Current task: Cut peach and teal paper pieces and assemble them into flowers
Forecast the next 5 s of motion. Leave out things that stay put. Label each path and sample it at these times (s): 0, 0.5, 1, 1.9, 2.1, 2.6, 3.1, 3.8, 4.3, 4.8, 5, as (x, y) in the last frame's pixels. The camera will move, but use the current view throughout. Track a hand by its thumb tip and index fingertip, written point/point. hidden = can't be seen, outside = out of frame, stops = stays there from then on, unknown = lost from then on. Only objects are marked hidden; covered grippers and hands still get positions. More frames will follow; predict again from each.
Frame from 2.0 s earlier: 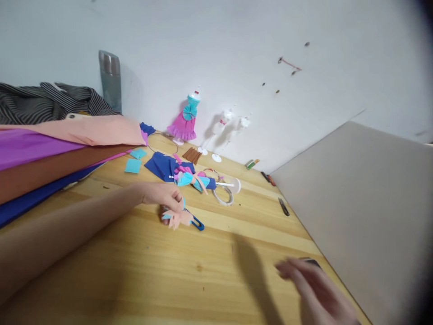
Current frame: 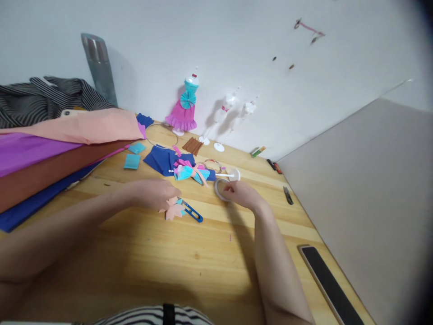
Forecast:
white tape roll: (223, 190) (223, 190) (227, 189) (207, 194) (209, 194) (203, 198) (207, 197) (205, 197) (205, 198) (204, 206) (205, 206)
right hand: (226, 193)/(226, 195) (241, 181)/(231, 177) (242, 194)/(231, 194) (216, 194)/(220, 194) (218, 196)/(220, 195) (220, 197)/(218, 195) (217, 189)/(220, 186) (212, 188)/(214, 191) (212, 190)/(213, 194) (207, 194)/(208, 199) (207, 193)/(209, 197)

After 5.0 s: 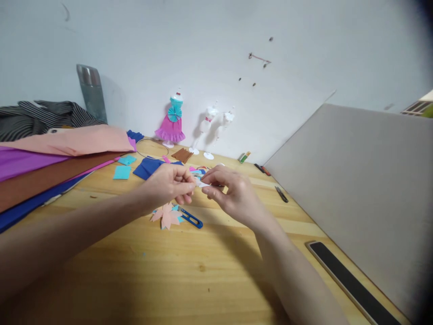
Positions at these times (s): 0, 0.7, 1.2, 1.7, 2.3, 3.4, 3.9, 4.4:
white tape roll: (202, 183) (203, 184) (205, 185) (205, 176) (182, 153) (149, 107) (158, 113) (166, 126)
left hand: (197, 189)/(193, 190) (201, 177)/(195, 191) (201, 183)/(197, 194) (196, 175)/(194, 182) (180, 149)/(179, 150) (146, 101)/(136, 99) (152, 108)/(149, 105) unknown
right hand: (203, 186)/(205, 191) (206, 186)/(204, 189) (204, 187)/(202, 191) (207, 178)/(202, 169) (197, 205)/(190, 211) (102, 227)/(99, 207) (62, 315)/(53, 268) (245, 240)/(229, 229)

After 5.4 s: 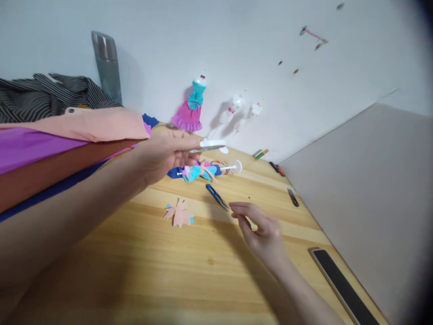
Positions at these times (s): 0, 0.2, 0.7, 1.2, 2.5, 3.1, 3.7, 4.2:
white tape roll: (206, 147) (208, 155) (208, 167) (208, 160) (221, 123) (201, 93) (206, 101) (214, 110)
blue thread snips: (217, 197) (220, 192) (220, 192) (220, 192) (220, 192) (216, 190) (218, 185) (221, 171)
left hand: (204, 142)/(201, 147) (207, 153)/(199, 160) (203, 163)/(194, 168) (205, 160)/(198, 165) (192, 127)/(188, 132) (174, 107)/(171, 108) (179, 113)/(179, 115) (189, 120)/(190, 124)
right hand: (242, 214)/(233, 213) (237, 188)/(230, 186) (215, 171)/(210, 179) (218, 168)/(214, 159) (252, 153)/(256, 160) (221, 195)/(223, 192) (218, 191)/(216, 197) (212, 187)/(208, 178)

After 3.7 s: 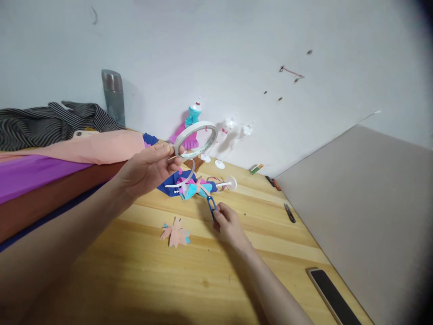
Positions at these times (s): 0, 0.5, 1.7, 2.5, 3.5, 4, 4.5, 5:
white tape roll: (196, 140) (202, 148) (209, 157) (210, 157) (215, 173) (218, 178) (216, 193) (208, 196)
blue thread snips: (212, 205) (212, 195) (211, 222) (210, 204) (219, 216) stops
left hand: (173, 149)/(173, 152) (181, 157)/(182, 159) (187, 165)/(185, 169) (188, 165)/(185, 171) (194, 175)/(189, 184) (198, 180)/(189, 189) (203, 193)/(197, 200) (205, 198)/(193, 205)
right hand: (213, 210)/(211, 215) (205, 209)/(202, 200) (201, 204)/(206, 201) (205, 198)/(211, 195) (222, 183)/(229, 166) (213, 192)/(212, 179) (228, 200)/(219, 190) (223, 195)/(222, 203)

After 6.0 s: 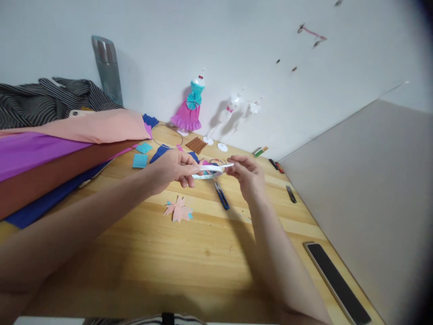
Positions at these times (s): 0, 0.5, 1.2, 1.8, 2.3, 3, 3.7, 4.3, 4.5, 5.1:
white tape roll: (206, 172) (201, 182) (185, 187) (187, 195) (184, 192) (185, 193) (187, 193) (194, 202) (195, 204) (197, 205)
blue thread snips: (222, 196) (216, 191) (218, 191) (212, 198) (210, 202) (207, 203) (200, 219) (198, 236) (198, 239) (193, 234)
left hand: (201, 169)/(198, 174) (197, 186)/(190, 189) (176, 195)/(174, 198) (180, 202)/(175, 205) (179, 200)/(175, 205) (179, 199)/(175, 205) (179, 201)/(176, 207) (185, 213)/(183, 220) (186, 216)/(180, 223) (187, 220)/(180, 226)
right hand: (234, 163)/(233, 160) (213, 196)/(210, 193) (223, 196)/(219, 193) (214, 199)/(212, 199) (210, 204)/(209, 205) (204, 204)/(205, 201) (200, 212)/(194, 220) (196, 220)/(186, 229) (195, 221)/(187, 232) (193, 225)/(188, 237)

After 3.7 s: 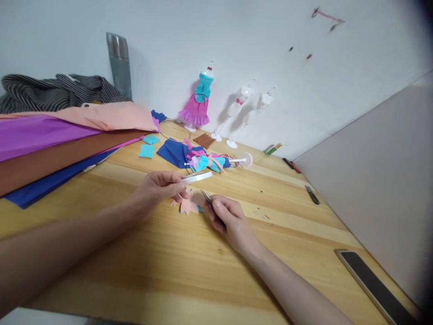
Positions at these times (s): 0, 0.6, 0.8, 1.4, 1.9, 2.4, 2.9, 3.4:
white tape roll: (197, 178) (205, 186) (207, 187) (208, 189) (208, 188) (196, 169) (199, 173) (210, 198)
blue thread snips: (212, 206) (211, 220) (212, 222) (206, 217) (205, 214) (223, 205) (222, 195) (222, 195)
left hand: (188, 185)/(184, 194) (194, 197)/(192, 206) (196, 201)/(189, 208) (197, 205)/(189, 212) (195, 202)/(187, 210) (186, 185)/(180, 197) (188, 190)/(183, 199) (196, 207)/(191, 215)
right hand: (212, 199)/(204, 211) (208, 203)/(196, 217) (207, 204)/(197, 220) (205, 207)/(199, 225) (206, 207)/(200, 227) (216, 204)/(212, 210) (226, 191)/(222, 177) (232, 204)/(219, 206)

